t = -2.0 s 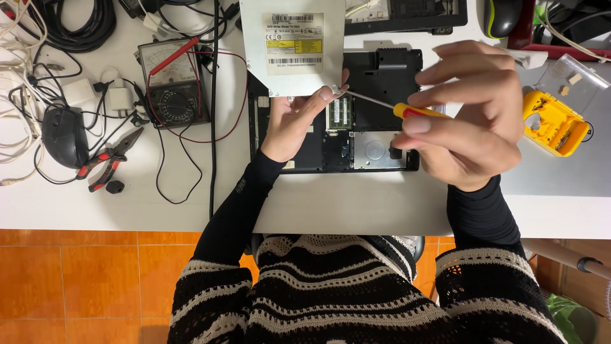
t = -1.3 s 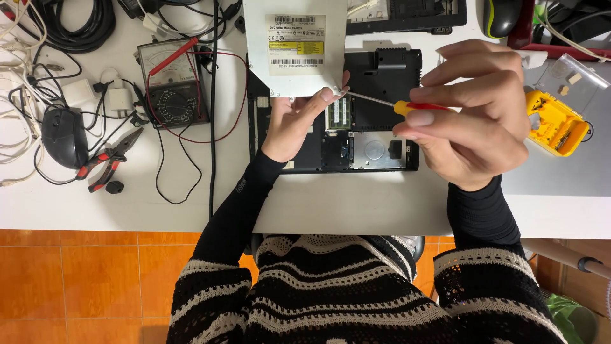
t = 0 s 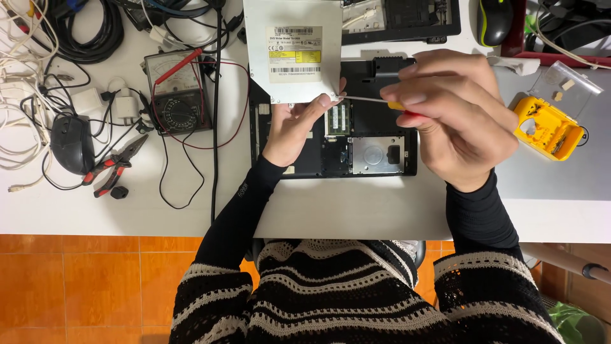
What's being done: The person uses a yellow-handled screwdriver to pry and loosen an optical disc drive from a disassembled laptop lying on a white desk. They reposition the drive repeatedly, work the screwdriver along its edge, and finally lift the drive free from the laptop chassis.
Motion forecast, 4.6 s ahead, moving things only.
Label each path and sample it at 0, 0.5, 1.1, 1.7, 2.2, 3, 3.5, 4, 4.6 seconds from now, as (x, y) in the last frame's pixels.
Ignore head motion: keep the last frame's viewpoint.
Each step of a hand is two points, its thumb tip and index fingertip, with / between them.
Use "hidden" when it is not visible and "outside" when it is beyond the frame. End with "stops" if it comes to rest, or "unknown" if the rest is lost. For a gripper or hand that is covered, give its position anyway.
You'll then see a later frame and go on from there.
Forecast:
yellow and red screwdriver: (394, 104) (393, 106) (395, 107) (401, 100) (404, 96) (403, 98) (404, 98) stops
right hand: (393, 115)/(403, 98) (394, 112)/(399, 99) (395, 114)/(403, 97) (402, 105)/(410, 86) (412, 94)/(429, 76) (418, 94)/(433, 73) (419, 100)/(424, 78) (425, 93)/(431, 77) (427, 96)/(436, 77)

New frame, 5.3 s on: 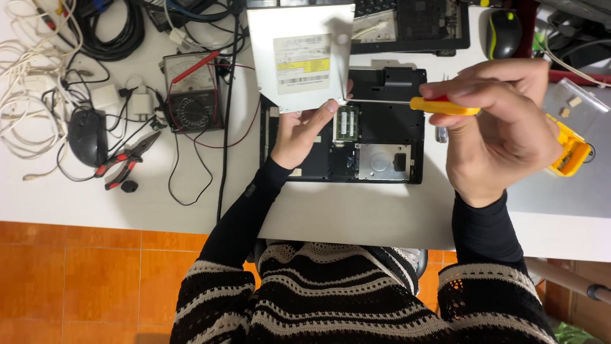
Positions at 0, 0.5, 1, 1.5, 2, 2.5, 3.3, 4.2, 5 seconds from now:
silver optical disc drive: (302, 58) (299, 56) (350, 84) (356, 56) (337, 48) (317, 47) (309, 54) (314, 52) (318, 60)
yellow and red screwdriver: (418, 103) (419, 112) (449, 93) (425, 108) (435, 108) outside outside outside (594, 128)
left hand: (335, 105)/(337, 78) (332, 103)/(333, 75) (322, 136)/(342, 105) (333, 128)/(351, 82) (338, 98)/(336, 70) (327, 94)/(312, 65) (322, 100)/(306, 67) (327, 99)/(315, 68) (332, 101)/(334, 85)
right hand: (433, 98)/(456, 89) (426, 125)/(453, 106) (419, 90)/(415, 76) (395, 98)/(391, 102) (415, 118)/(413, 92) outside outside outside outside

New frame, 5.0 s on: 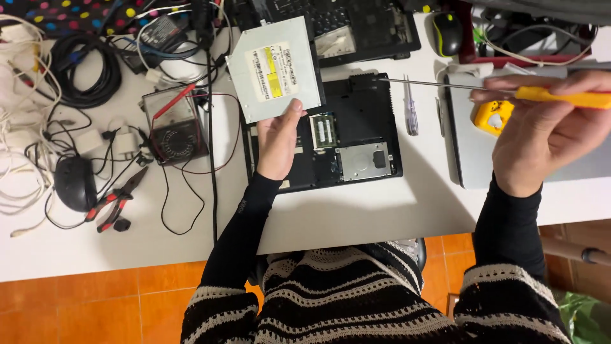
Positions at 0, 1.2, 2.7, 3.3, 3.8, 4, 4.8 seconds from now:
silver optical disc drive: (276, 70) (267, 82) (276, 85) (281, 87) (285, 89) stops
yellow and red screwdriver: (523, 94) (422, 67) (421, 72) (425, 78) (421, 83) (422, 84) (419, 88)
left hand: (296, 105)/(296, 91) (302, 115)/(298, 97) (313, 123)/(307, 105) (311, 124)/(306, 102) (314, 126)/(310, 104) (315, 127)/(309, 103) (317, 128)/(311, 108)
right hand: (562, 103)/(550, 91) (448, 68)/(442, 63) (450, 76)/(445, 62) (453, 82)/(447, 73) (447, 90)/(443, 76) (448, 91)/(444, 78) (443, 96)/(442, 87)

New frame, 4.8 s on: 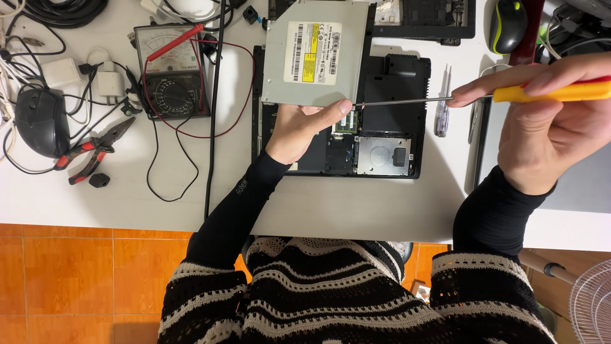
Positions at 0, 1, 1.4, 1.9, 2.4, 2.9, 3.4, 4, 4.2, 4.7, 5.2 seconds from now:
right hand: (539, 115)/(527, 98) (548, 123)/(534, 94) (544, 127)/(530, 97) (538, 127)/(536, 93) (540, 127)/(529, 92) (540, 125)/(530, 92) (538, 128)/(540, 94) (539, 131)/(538, 95) (540, 133)/(529, 97) stops

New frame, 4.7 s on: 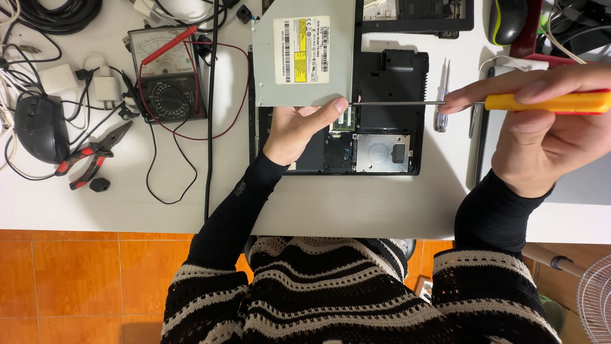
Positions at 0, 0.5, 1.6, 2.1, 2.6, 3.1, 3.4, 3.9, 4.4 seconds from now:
yellow and red screwdriver: (494, 102) (495, 100) (498, 107) (495, 114) (491, 120) (492, 124) (490, 127) stops
right hand: (535, 130)/(527, 95) (538, 126)/(528, 94) (538, 131)/(530, 99) (543, 137)/(519, 108) (534, 136)/(487, 115) (530, 122)/(507, 128) (529, 120)/(507, 131) (526, 120)/(501, 128) (535, 141)/(497, 121)

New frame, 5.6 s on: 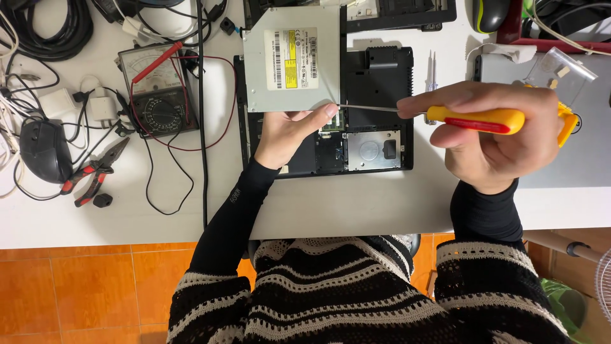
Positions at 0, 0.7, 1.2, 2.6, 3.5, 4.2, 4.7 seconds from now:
silver optical disc drive: (295, 59) (301, 59) (307, 65) (301, 62) (293, 59) stops
yellow and red screwdriver: (435, 114) (452, 112) (460, 118) (451, 125) (409, 129) (426, 123) (428, 117)
left hand: (329, 111)/(323, 84) (324, 108)/(318, 76) (319, 108)/(321, 87) (324, 112)/(315, 102) (326, 109)/(323, 86) (324, 107)/(319, 85) (323, 107)/(318, 83)
right hand: (444, 137)/(479, 100) (480, 144)/(500, 99) (497, 145)/(442, 115) (486, 155)/(494, 114) (409, 140)/(417, 128) (437, 126)/(458, 109) (442, 129)/(478, 98)

